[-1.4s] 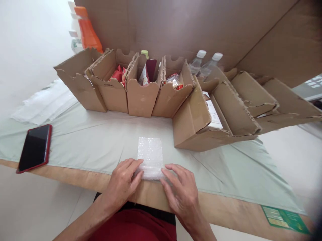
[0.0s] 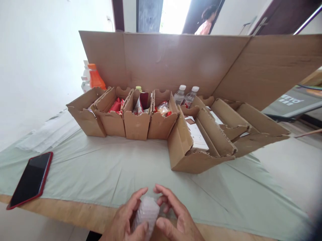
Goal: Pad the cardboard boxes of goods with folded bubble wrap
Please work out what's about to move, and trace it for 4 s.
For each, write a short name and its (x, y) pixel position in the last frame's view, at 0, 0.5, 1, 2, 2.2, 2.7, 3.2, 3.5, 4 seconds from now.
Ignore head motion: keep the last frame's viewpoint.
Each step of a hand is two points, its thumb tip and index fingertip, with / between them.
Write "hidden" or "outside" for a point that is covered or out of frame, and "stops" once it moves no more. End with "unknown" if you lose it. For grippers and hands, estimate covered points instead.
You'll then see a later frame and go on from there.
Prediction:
bubble wrap strip: (146, 214) (211, 224) (229, 146) (197, 154) stops
cardboard box with white carton: (196, 144) (196, 144) (196, 144) (196, 144) (196, 144) (205, 164) (202, 203) (206, 176) (200, 155)
left hand: (144, 221)/(144, 189) (143, 206)/(145, 188) (145, 206)/(150, 196) (145, 207)/(152, 199) (151, 204)/(156, 190) (183, 193)/(177, 170) outside/(162, 202) (174, 208)/(174, 179) (175, 184)/(176, 169)
right hand: (157, 219)/(156, 188) (223, 212)/(218, 203) (229, 140)/(234, 141) (206, 154)/(202, 152) (260, 169)/(252, 165) (208, 201)/(204, 185) (200, 240)/(205, 212) (206, 223)/(207, 214) (210, 194)/(212, 175)

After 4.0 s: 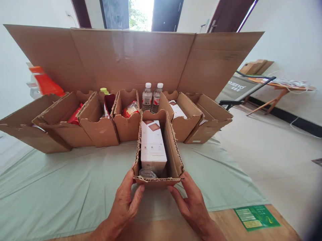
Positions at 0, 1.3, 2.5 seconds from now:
cardboard box with white carton: (156, 151) (138, 108) (138, 108)
cardboard box with biscuit bag: (128, 117) (128, 117) (168, 181)
left hand: (141, 184)/(143, 168) (111, 196)/(116, 189) (126, 194)/(119, 170)
right hand: (173, 185)/(172, 167) (143, 143)/(139, 128) (185, 203)/(187, 192)

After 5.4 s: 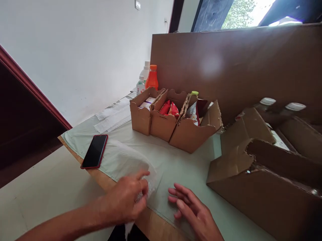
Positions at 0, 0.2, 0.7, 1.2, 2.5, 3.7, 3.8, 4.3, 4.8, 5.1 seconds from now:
bubble wrap strip: (136, 166) (161, 186) (170, 193) (165, 211) (170, 209) (171, 187) (172, 192) (174, 192) (175, 191) (174, 199)
left hand: (141, 196)/(145, 199) (159, 232)/(164, 234) (170, 234)/(170, 229) (132, 230)/(136, 232) outside (149, 217)/(161, 218) (151, 219)/(162, 221) (157, 216)/(164, 208) (162, 201)/(166, 192) (160, 203)/(166, 197)
right hand: (178, 196)/(172, 187) (172, 186)/(171, 170) (186, 200)/(183, 175) (191, 182)/(184, 174) (189, 187)/(186, 178) (178, 240)/(168, 228) (178, 233)/(168, 227) (180, 231)/(172, 225) (180, 223)/(173, 211) (183, 223)/(178, 211)

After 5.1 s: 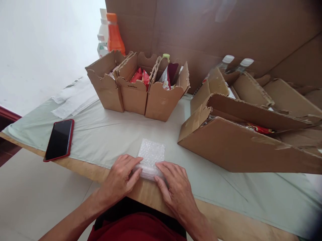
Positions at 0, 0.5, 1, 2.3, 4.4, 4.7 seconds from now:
cardboard box with biscuit bag: (245, 137) (245, 137) (245, 137) (252, 146) (222, 161) (219, 157)
bubble wrap strip: (151, 160) (151, 162) (150, 181) outside hidden hidden
left hand: (139, 167)/(144, 161) (137, 174)/(138, 161) (153, 189)/(151, 165) (218, 141)/(233, 147) (181, 145)/(178, 121) (175, 146)/(169, 130)
right hand: (158, 176)/(154, 168) (157, 168)/(153, 161) (165, 188)/(165, 166) outside unknown

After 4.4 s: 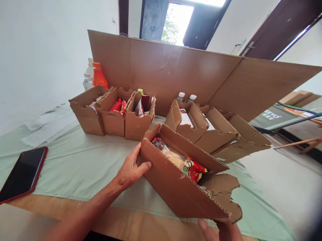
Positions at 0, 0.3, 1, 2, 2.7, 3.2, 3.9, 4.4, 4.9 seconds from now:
cardboard box with biscuit bag: (184, 173) (185, 169) (182, 161) (168, 137) (167, 125) (167, 122) (166, 118) stops
cardboard box with maroon and white pouch: (139, 116) (139, 116) (139, 116) (139, 116) (139, 116) (139, 116) (138, 116) (144, 156) (168, 176)
left hand: (150, 162)/(148, 141) (147, 164)/(143, 149) (159, 178)/(151, 152) (148, 160)/(144, 147) (145, 160)/(142, 147) (145, 160)/(140, 147) (132, 148)/(125, 139) (93, 170)/(82, 156) (129, 178)/(123, 156)

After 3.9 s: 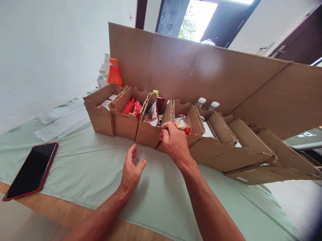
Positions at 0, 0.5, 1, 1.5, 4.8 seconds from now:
cardboard box with maroon and white pouch: (153, 122) (163, 175) (187, 200) (203, 196) (169, 161)
left hand: (145, 158)/(136, 146) (103, 183)/(92, 163) (142, 196)/(134, 166) (154, 213)/(143, 181) (65, 147)/(69, 149)
right hand: (164, 130)/(159, 128) (200, 217)/(195, 210) unknown

